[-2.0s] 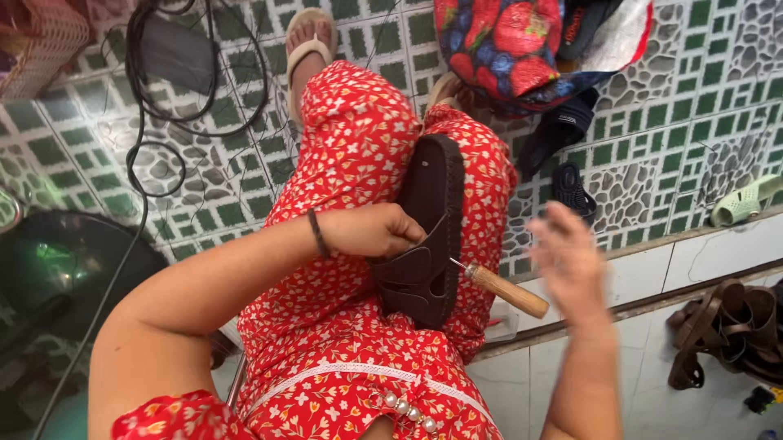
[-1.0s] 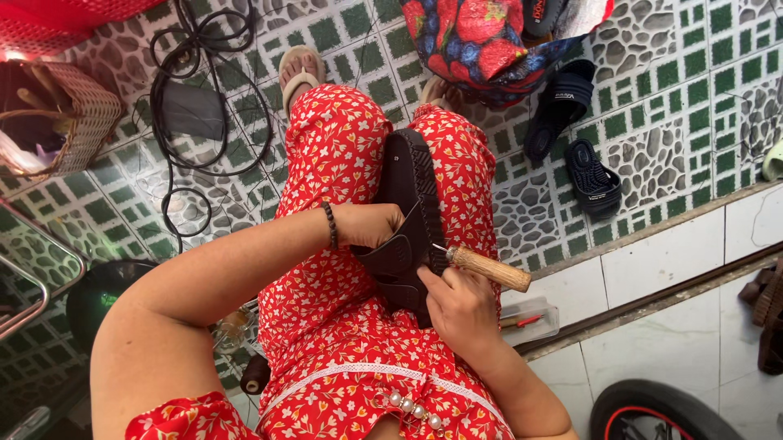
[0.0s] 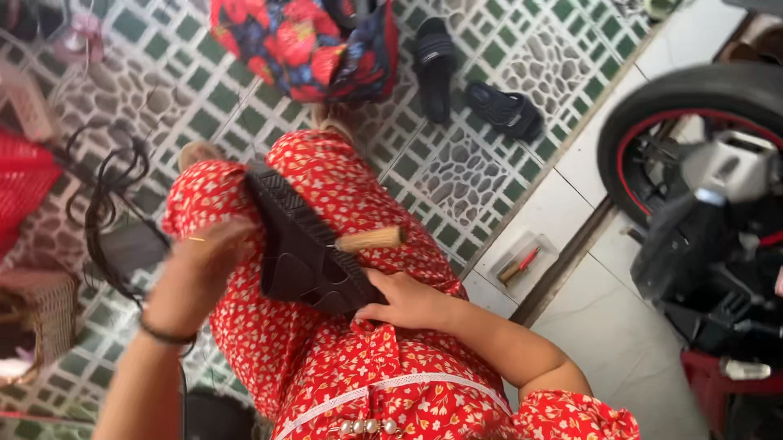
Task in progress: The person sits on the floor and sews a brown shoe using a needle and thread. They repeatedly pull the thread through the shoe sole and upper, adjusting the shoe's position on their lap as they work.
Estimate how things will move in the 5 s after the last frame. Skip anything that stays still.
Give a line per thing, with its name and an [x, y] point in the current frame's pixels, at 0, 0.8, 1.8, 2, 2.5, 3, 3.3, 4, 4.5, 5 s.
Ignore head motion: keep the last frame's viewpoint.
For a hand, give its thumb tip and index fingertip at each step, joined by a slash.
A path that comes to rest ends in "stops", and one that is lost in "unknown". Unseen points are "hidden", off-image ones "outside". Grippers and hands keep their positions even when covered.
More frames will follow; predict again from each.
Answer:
dark brown sandal: [306, 244] [310, 235] [309, 245] [307, 248] [295, 256] [302, 258] [301, 266] [312, 251] [310, 241] [287, 251]
wooden-handled sewing awl: [367, 240] [367, 240] [378, 257] [382, 252] [440, 262] [395, 259] [416, 250] [454, 258] [433, 261] [410, 265]
thin dark thread: hidden hidden hidden hidden hidden [301, 270] [304, 273] hidden hidden [325, 255]
left hand: [222, 254]/[238, 230] [282, 270]/[281, 257] [315, 268]/[338, 257] [310, 270]/[319, 250] [232, 216]/[222, 215] [298, 314]/[283, 303] [304, 331]/[291, 322] [290, 259]/[294, 263] [296, 263]/[282, 246] [285, 245]/[294, 235]
right hand: [357, 320]/[350, 280] [356, 311]/[358, 276] [345, 282]/[340, 264] [367, 271]/[345, 258] [400, 288]/[393, 249] [351, 268]/[353, 263] [372, 269]/[369, 268] [459, 241]/[460, 229] [538, 200]/[553, 188] [376, 284]/[376, 293]

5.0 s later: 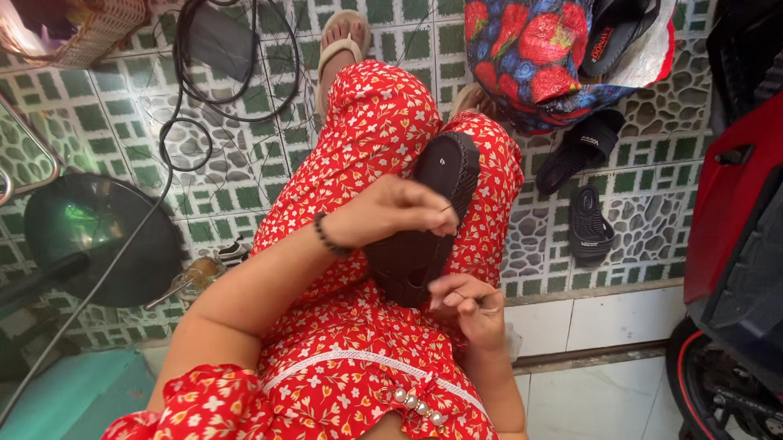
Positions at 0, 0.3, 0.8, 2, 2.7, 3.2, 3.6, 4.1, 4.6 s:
wooden-handled sewing awl: [480, 306] [465, 279] hidden [448, 273] [522, 314] [529, 316] [532, 352] [502, 310] [467, 281]
thin dark thread: [450, 251] [467, 202] [421, 227] hidden hidden hidden hidden hidden [458, 214]
left hand: [442, 220]/[453, 217] [487, 137]/[492, 134] [403, 240]/[405, 203] [396, 246]/[403, 241] [408, 204]/[415, 192] [417, 232]/[429, 211] [210, 97]/[195, 93] [393, 235]/[388, 219] [467, 167]/[479, 158]
right hand: [462, 309]/[446, 309] [453, 268]/[440, 273] [475, 296]/[469, 276] [439, 282]/[440, 263] [510, 314]/[513, 302] [503, 300]/[509, 292] [547, 321]/[550, 303] [513, 295]/[521, 274] [448, 271]/[439, 277]

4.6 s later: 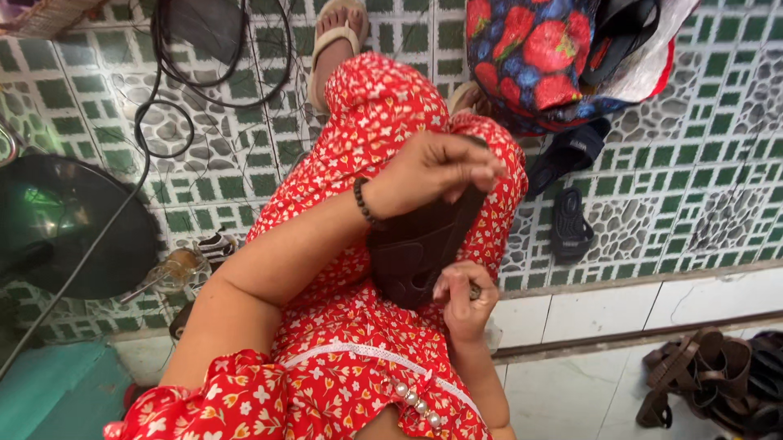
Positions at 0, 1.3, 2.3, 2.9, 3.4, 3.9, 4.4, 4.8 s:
dark brown sandal: [422, 232] [431, 228] [431, 226] [436, 227] [442, 238] [428, 231] [432, 229] [425, 227]
wooden-handled sewing awl: [473, 291] [488, 295] [458, 278] [483, 290] [499, 298] [483, 283] [686, 423] [480, 308]
thin dark thread: [471, 226] hidden hidden hidden hidden hidden [540, 331] [445, 230]
left hand: [489, 183]/[501, 175] [473, 234]/[483, 224] [412, 262]/[418, 258] [421, 253]/[430, 232] [441, 240]/[477, 232] [391, 191]/[408, 182] [400, 236]/[402, 215] [446, 246]/[463, 246]
right hand: [455, 280]/[445, 286] [473, 309]/[473, 276] [450, 286]/[458, 268] [530, 307]/[539, 276] [471, 297]/[496, 269] [464, 275]/[492, 259] [702, 422]/[696, 402] [456, 300]/[450, 295]

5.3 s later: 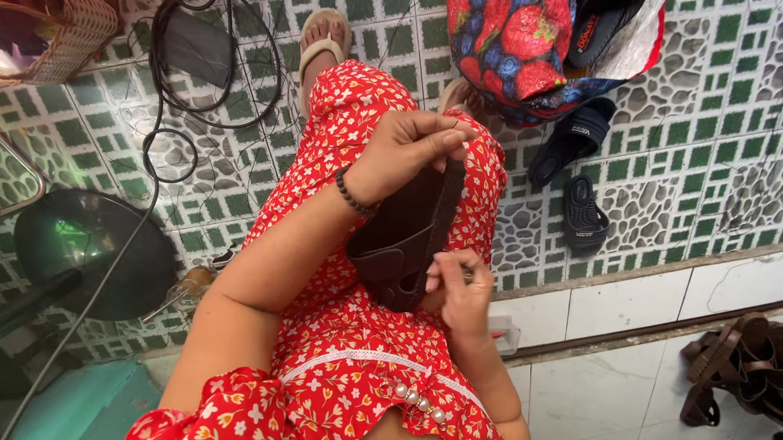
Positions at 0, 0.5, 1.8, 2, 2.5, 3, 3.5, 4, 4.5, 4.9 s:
dark brown sandal: [411, 222] [423, 225] [417, 226] [420, 229] [411, 229] [407, 239] [406, 240] [410, 238] [401, 232] [401, 232]
wooden-handled sewing awl: [467, 273] hidden [440, 279] [474, 299] [426, 267] [440, 265] [523, 325] [516, 298] [702, 405] [469, 305]
thin dark thread: [450, 196] hidden hidden hidden hidden hidden hidden hidden [655, 396] hidden
left hand: [458, 140]/[468, 133] [408, 282]/[416, 238] [393, 256]/[419, 243] [397, 256]/[405, 237] [393, 263]/[418, 246] [393, 245]/[420, 232] [384, 174]/[378, 169] [408, 237]/[416, 220] [161, 116]/[121, 97] [399, 258]/[408, 269]
right hand: [452, 258]/[440, 265] [449, 289]/[439, 267] [433, 290]/[439, 276] [457, 304]/[460, 291] [422, 282]/[429, 271] [435, 277]/[437, 262] [506, 320]/[500, 309] [495, 283]/[511, 272] [724, 354]/[704, 359] [441, 295]/[440, 287]

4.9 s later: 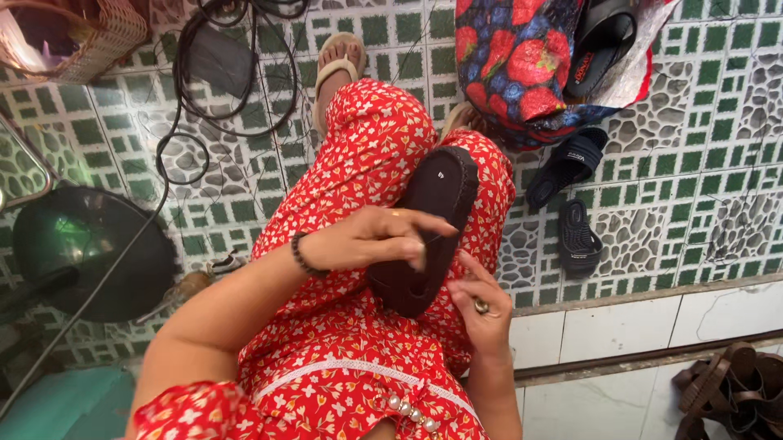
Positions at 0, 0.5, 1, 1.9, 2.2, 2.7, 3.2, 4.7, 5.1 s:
wooden-handled sewing awl: [481, 307] [515, 292] [501, 287] [476, 277] [453, 269] [452, 273] [532, 312] [556, 332] [477, 295]
left hand: [426, 250]/[432, 262] [443, 179]/[452, 182] [447, 239]/[472, 228] [477, 227]/[475, 226] [374, 242]/[373, 247] [410, 257]/[445, 232] [425, 232]/[453, 228] [404, 244]/[397, 237] [458, 231]/[472, 230]
right hand: [454, 296]/[452, 289] [505, 284]/[489, 280] [464, 283]/[456, 260] [460, 283]/[463, 267] [455, 280]/[454, 261] [440, 281]/[448, 263] [517, 310]/[529, 275] [587, 337]/[587, 307] [457, 290]/[446, 297]

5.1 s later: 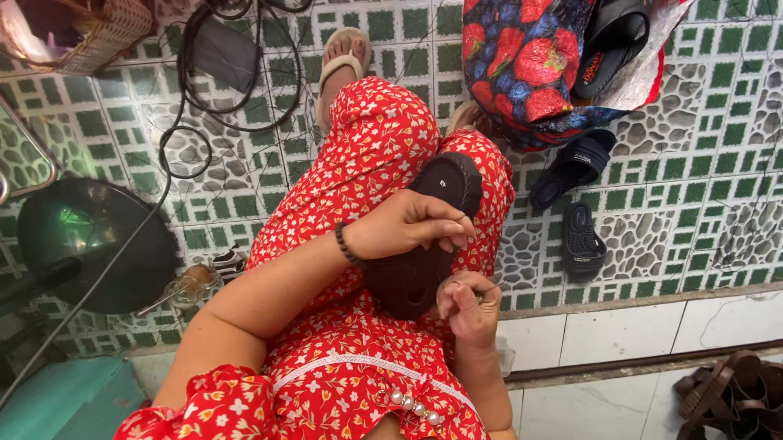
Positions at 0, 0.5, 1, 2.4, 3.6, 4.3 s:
wooden-handled sewing awl: [477, 297] [539, 312] hidden [525, 313] hidden [472, 271]
left hand: [459, 233]/[473, 232] [416, 177]/[420, 171] [423, 280]/[433, 253] [427, 233]/[430, 221] [316, 129]/[312, 115] [462, 166]/[475, 165]
right hand: [457, 292]/[445, 299] [556, 292]/[541, 292] [461, 291]/[451, 265] [509, 304]/[523, 273] [619, 359]/[633, 353] [448, 256]/[442, 261]

